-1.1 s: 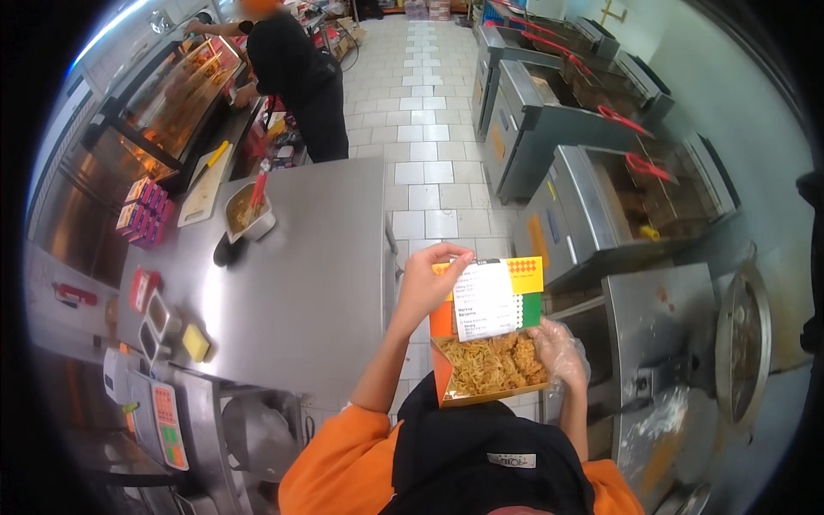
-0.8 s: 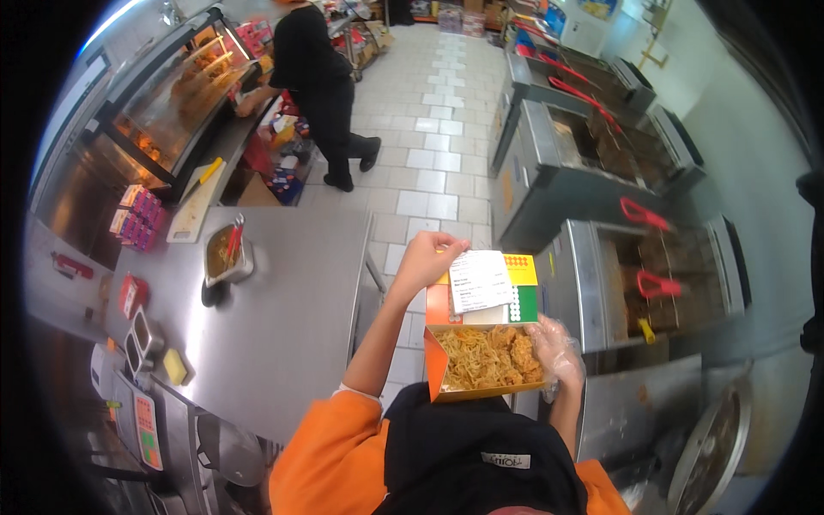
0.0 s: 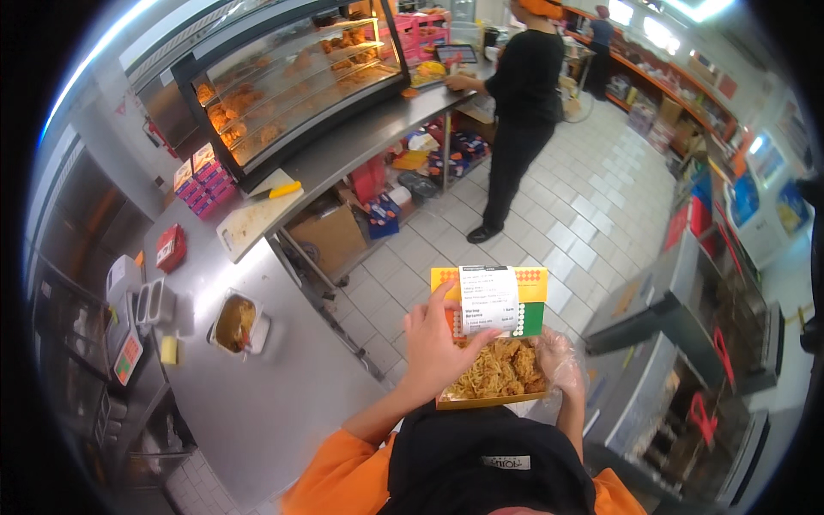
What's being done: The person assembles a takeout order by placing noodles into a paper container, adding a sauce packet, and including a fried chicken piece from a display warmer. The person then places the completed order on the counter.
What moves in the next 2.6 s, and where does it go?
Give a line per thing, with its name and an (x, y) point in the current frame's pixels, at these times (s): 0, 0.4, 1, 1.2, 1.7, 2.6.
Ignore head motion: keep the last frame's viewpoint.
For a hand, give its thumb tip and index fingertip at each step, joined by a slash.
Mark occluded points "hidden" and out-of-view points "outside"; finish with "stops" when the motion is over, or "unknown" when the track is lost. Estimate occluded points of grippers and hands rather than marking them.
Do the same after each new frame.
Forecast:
colorful paper takeout box with noodles and fried chicken: (492, 344) (491, 213) (459, 120) (447, 115) (442, 110) (438, 107)
white printed order receipt: (489, 300) (472, 142) (433, 51) (421, 51) (418, 62) (429, 85)
left hand: (485, 324)/(454, 283) (467, 138)/(465, 120) (434, 66)/(426, 42) (422, 64)/(415, 43) (417, 71)/(414, 54) (425, 81)/(424, 83)
right hand: (534, 337)/(524, 328) (521, 205)/(515, 205) (476, 109)/(471, 108) (459, 104)/(457, 104) (451, 95)/(447, 94) (440, 94)/(437, 93)

